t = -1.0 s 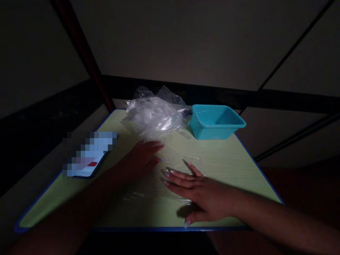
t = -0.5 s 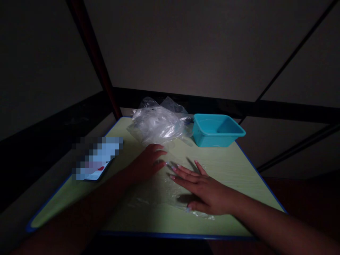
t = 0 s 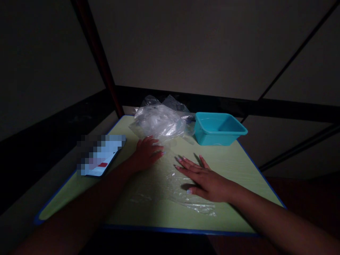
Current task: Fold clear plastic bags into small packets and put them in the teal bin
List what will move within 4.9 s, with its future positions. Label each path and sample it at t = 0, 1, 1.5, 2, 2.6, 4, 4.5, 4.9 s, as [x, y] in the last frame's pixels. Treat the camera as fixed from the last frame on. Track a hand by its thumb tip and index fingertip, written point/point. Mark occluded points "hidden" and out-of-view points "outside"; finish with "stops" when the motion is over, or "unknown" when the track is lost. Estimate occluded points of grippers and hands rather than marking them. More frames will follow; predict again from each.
left hand: [160, 153]/[163, 149] [163, 150]/[162, 154] [165, 164]/[157, 172] unknown
right hand: [187, 190]/[177, 167] [186, 184]/[179, 158] [181, 179]/[177, 154] [179, 183]/[171, 161] [180, 183]/[171, 162] [184, 182]/[177, 160] [183, 179]/[180, 155] [184, 176]/[181, 152]

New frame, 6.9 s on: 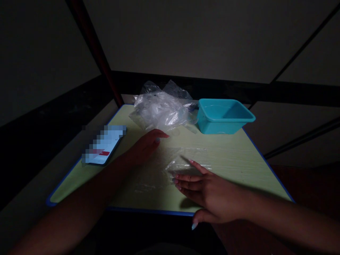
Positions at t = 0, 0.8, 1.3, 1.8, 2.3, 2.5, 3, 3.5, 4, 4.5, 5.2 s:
clear plastic bag: [167, 167] [176, 165] [176, 162] [177, 161] [177, 162] [177, 162] [177, 159] [176, 157] [177, 156] [177, 156] [174, 157]
left hand: [160, 140]/[170, 138] [167, 177]/[182, 163] [165, 174]/[179, 168] [164, 171]/[176, 168] [162, 177]/[176, 173] [162, 174]/[174, 170] [161, 148]/[162, 151] [162, 143]/[162, 146] [162, 143]/[161, 145] stops
right hand: [190, 223]/[172, 188] [189, 190]/[175, 176] [190, 196]/[175, 171] [198, 175]/[196, 176] [190, 186]/[186, 175] [195, 175]/[198, 181] [196, 158]/[191, 158] [197, 150]/[194, 147] [199, 153]/[198, 150] [200, 150]/[199, 152] [191, 155]/[187, 139]

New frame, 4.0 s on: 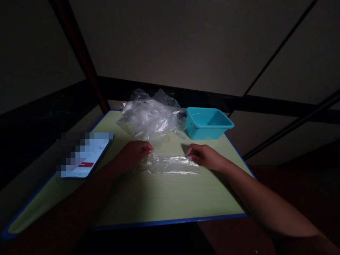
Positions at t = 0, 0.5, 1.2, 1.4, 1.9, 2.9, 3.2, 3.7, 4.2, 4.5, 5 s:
clear plastic bag: [168, 163] [168, 163] [165, 164] [163, 164] [161, 162] [158, 161] [157, 160] stops
left hand: [152, 150]/[152, 153] [151, 149]/[151, 152] [150, 149]/[152, 151] [150, 147]/[151, 148] [208, 211]/[201, 169] [132, 170]/[132, 168] [129, 167]/[127, 168] [130, 167]/[131, 161] [121, 163]/[124, 166] [120, 164]/[124, 161] [123, 167]/[122, 164]
right hand: [189, 158]/[188, 156] [190, 155]/[189, 157] [182, 161]/[177, 145] [176, 175]/[171, 153] [178, 175]/[172, 151] [173, 179]/[171, 151] stops

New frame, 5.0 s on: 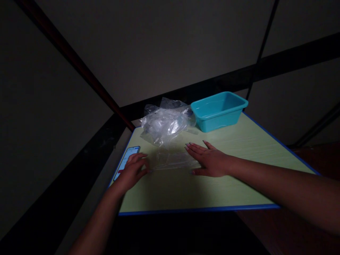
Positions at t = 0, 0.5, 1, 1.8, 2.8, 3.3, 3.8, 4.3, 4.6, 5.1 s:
clear plastic bag: [172, 159] [173, 159] [179, 160] [173, 158] [178, 159] [184, 159] [185, 158] [185, 159] [187, 158] [188, 157]
left hand: [149, 168]/[148, 167] [210, 178]/[198, 152] [175, 167]/[171, 153] [203, 170]/[197, 148] [177, 162]/[174, 149] [176, 162]/[171, 148] [174, 160]/[168, 146] [188, 177]/[186, 155] [184, 173]/[185, 155] [182, 169]/[183, 151]
right hand: [192, 173]/[185, 149] [195, 173]/[186, 150] [191, 174]/[186, 148] [196, 175]/[187, 151] [185, 178]/[177, 152] [196, 177]/[191, 150] [198, 161]/[200, 139] [195, 177]/[187, 153] [204, 181]/[195, 152] [205, 145]/[205, 143]

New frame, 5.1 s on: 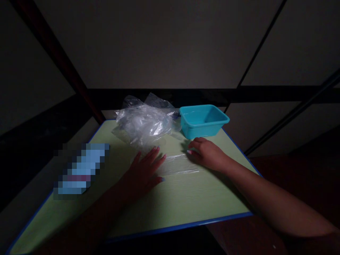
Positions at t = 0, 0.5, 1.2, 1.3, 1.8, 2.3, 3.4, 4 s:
clear plastic bag: [170, 164] [173, 164] [165, 166] [164, 167] [164, 168] [164, 168] [168, 167] [173, 163]
left hand: [163, 178]/[165, 157] [165, 190]/[172, 168] [118, 137]/[140, 151] [106, 133]/[130, 150] [99, 137]/[110, 155] [97, 139]/[105, 158] [118, 147]/[138, 159] [168, 192]/[174, 168]
right hand: [189, 153]/[189, 151] [184, 158]/[189, 156] [185, 158]/[189, 155] [185, 158]/[189, 155] [185, 155]/[190, 157] [184, 156]/[190, 157] [185, 153]/[191, 155] [188, 158]/[189, 155]

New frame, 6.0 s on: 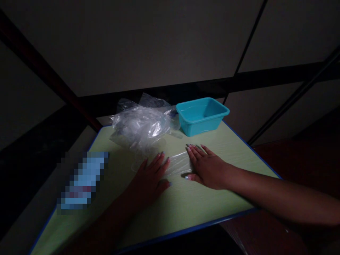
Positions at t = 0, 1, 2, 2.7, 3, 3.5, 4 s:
clear plastic bag: [173, 164] [164, 168] [168, 166] stops
left hand: [168, 181]/[170, 161] [137, 158]/[133, 160] [149, 162]/[147, 159] [150, 163]/[149, 160] [152, 164]/[150, 161] [153, 167]/[153, 162] [159, 175]/[160, 164]
right hand: [183, 177]/[186, 150] [184, 173]/[179, 150] [190, 156]/[193, 154] [188, 155]/[191, 155] [189, 149]/[193, 152] [189, 153]/[191, 153] [187, 150]/[191, 154]

